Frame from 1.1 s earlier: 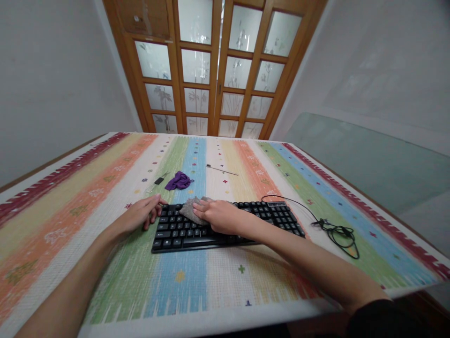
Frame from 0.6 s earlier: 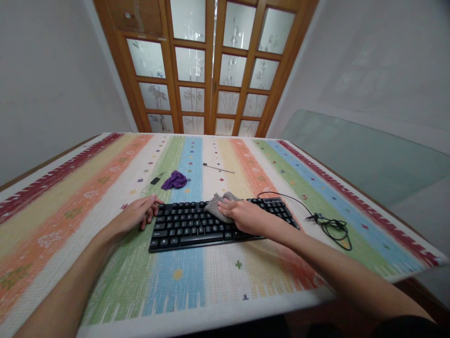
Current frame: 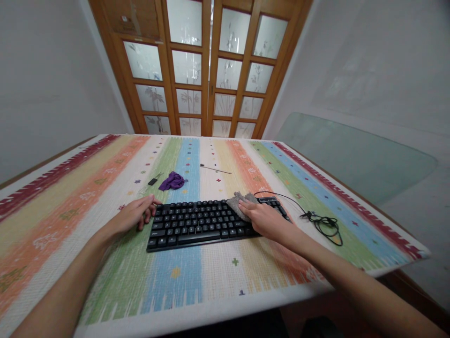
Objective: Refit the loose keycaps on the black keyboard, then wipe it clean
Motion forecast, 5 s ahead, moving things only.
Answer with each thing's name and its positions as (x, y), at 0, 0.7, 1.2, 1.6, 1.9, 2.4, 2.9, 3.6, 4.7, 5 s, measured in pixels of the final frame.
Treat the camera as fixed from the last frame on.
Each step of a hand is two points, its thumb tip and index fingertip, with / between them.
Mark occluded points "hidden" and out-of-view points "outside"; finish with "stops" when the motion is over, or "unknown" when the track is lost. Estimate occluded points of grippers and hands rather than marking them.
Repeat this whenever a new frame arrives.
gray cleaning cloth: (242, 206) (180, 213) (159, 217) (185, 219) (200, 217) (238, 211) (182, 215) (192, 229) (246, 223) (240, 207)
right hand: (255, 216)/(237, 208) (194, 221)/(179, 217) (165, 227)/(158, 225) (197, 228)/(178, 226) (215, 224)/(193, 224) (254, 222)/(230, 215) (198, 221)/(186, 223) (197, 241)/(181, 237) (265, 232)/(240, 234) (254, 204)/(234, 210)

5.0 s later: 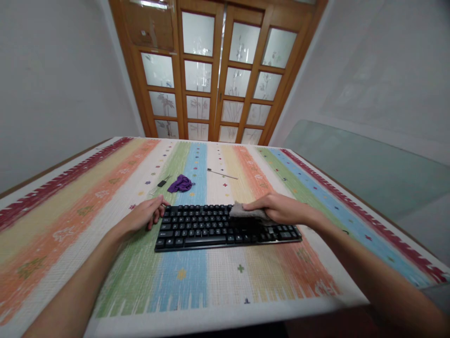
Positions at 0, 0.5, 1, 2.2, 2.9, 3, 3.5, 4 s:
gray cleaning cloth: (246, 212) (203, 176) (208, 185) stops
black keyboard: (228, 226) (228, 226) (228, 226) (230, 225) (224, 226) (223, 225) (257, 199) (285, 187)
left hand: (170, 198)/(169, 207) (167, 195)/(169, 207) (167, 196)/(169, 206) (173, 231)/(160, 214) (185, 241)/(166, 209) (185, 239)/(165, 207) (226, 199)/(217, 169) (246, 151)/(244, 148)
right hand: (261, 210)/(241, 215) (216, 181)/(199, 178) (224, 183)/(210, 180) (296, 215)/(287, 209) (274, 246)/(268, 201) (275, 245)/(269, 201) (297, 237)/(300, 204) (309, 221)/(325, 205)

